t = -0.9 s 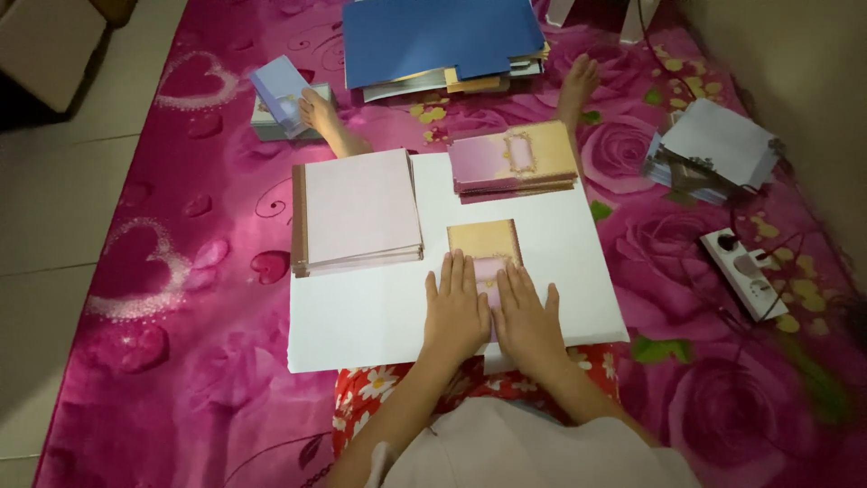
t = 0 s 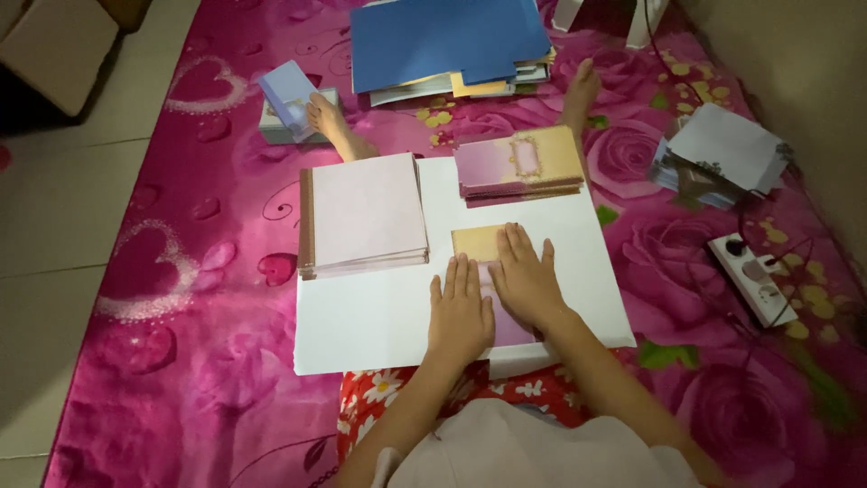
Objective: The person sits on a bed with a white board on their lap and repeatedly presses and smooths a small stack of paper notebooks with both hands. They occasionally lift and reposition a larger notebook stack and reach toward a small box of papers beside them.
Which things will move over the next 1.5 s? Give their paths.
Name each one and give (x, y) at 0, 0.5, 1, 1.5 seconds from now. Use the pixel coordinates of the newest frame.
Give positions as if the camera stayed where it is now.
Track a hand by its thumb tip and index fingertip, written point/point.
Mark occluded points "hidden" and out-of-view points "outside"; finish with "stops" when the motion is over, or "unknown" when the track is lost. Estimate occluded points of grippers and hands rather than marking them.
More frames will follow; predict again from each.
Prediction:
right hand: (493, 262)/(501, 234) (490, 269)/(499, 241) (495, 307)/(499, 273) (502, 319)/(505, 284)

